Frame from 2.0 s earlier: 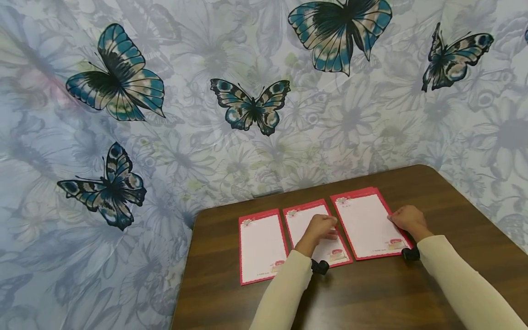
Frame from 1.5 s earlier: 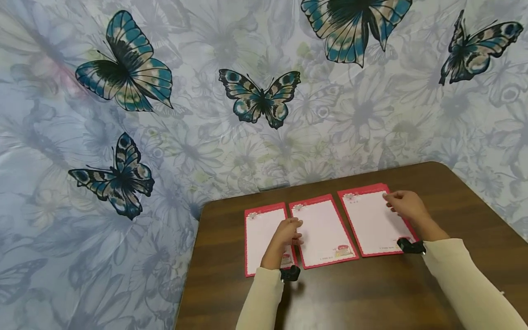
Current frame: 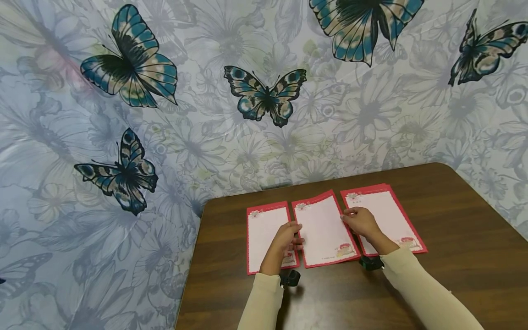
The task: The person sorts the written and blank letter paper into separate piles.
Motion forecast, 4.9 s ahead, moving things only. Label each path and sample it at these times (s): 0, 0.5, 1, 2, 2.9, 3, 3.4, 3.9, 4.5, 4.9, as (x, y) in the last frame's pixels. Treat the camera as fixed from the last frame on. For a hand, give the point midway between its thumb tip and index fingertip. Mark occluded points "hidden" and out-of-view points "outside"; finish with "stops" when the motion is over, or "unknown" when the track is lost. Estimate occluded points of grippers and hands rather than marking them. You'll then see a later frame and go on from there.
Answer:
red-bordered letter paper: (324, 228) (323, 225) (307, 223) (270, 236) stops
left hand: (300, 225) (295, 223) (282, 225) (248, 234) (243, 230) (248, 229) (282, 229) (300, 230) stops
right hand: (344, 216) (343, 217) (327, 213) (292, 230) (295, 230) (300, 230) (333, 219) (350, 222) (347, 219) (346, 219)

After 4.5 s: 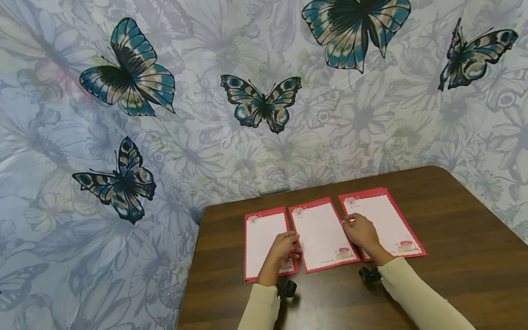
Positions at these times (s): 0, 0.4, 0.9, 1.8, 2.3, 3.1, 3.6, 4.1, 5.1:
red-bordered letter paper: (323, 235) (322, 234) (322, 232) (349, 226) (376, 223) stops
left hand: (297, 235) (297, 236) (296, 235) (323, 228) (353, 225) (359, 222) (355, 225) (312, 223) (296, 236)
right hand: (345, 223) (344, 223) (338, 222) (368, 215) (399, 217) (404, 224) (404, 224) unknown

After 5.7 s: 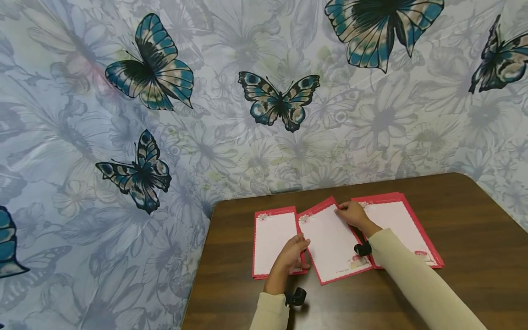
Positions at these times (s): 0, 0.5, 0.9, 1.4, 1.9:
red-bordered letter paper: (333, 241) (339, 233) (333, 237) (295, 239) (274, 243)
left hand: (306, 239) (305, 234) (305, 236) (273, 239) (256, 241)
right hand: (339, 210) (358, 204) (350, 204) (315, 219) (300, 237)

